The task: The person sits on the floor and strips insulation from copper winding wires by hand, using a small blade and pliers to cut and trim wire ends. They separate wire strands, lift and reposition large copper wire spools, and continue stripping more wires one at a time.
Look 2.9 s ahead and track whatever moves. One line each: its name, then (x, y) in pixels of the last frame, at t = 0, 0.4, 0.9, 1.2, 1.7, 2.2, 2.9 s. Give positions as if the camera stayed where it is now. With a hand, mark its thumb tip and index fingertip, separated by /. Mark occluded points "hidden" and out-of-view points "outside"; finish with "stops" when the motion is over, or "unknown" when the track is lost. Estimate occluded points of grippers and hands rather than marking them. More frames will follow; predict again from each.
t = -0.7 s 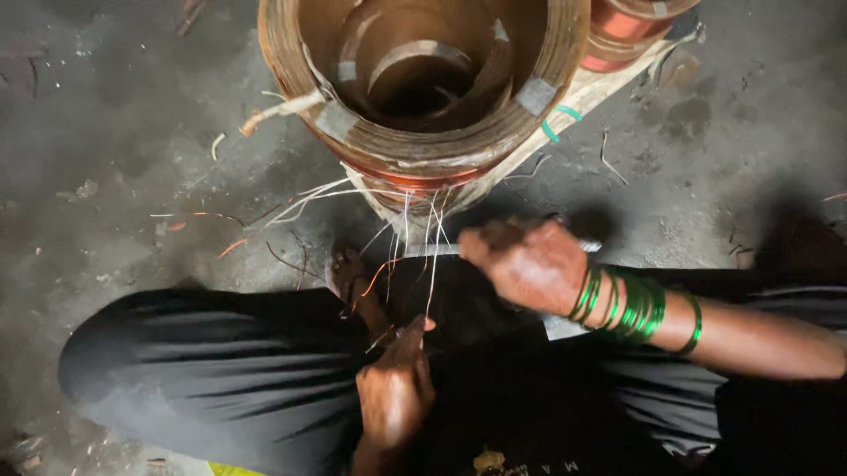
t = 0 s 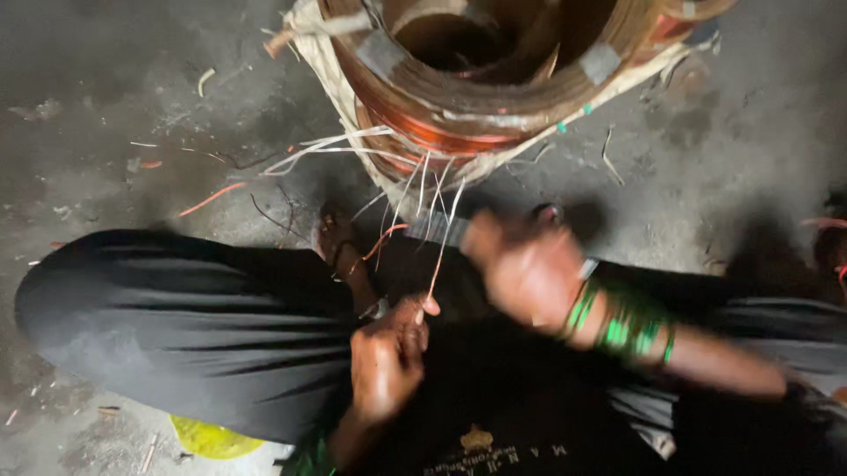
flat metal scraping blade: (496, 247) (469, 271) (471, 241) (464, 229) (463, 192) (504, 226) (484, 225)
thin white insulated wire: (442, 250) (433, 249) (423, 243) (412, 237) (394, 221) (445, 240) (445, 236)
left hand: (416, 311)/(429, 302) (421, 307)/(432, 310) (410, 306)/(421, 318) (401, 309)/(411, 324) (312, 297)/(327, 260) (390, 319)/(407, 308) (414, 315)/(430, 318)
right hand: (477, 252)/(485, 261) (462, 273)/(463, 270) (451, 263)/(451, 257) (446, 263)/(444, 257) (459, 207)/(450, 190) (476, 228)/(470, 223) (489, 220)/(481, 216)

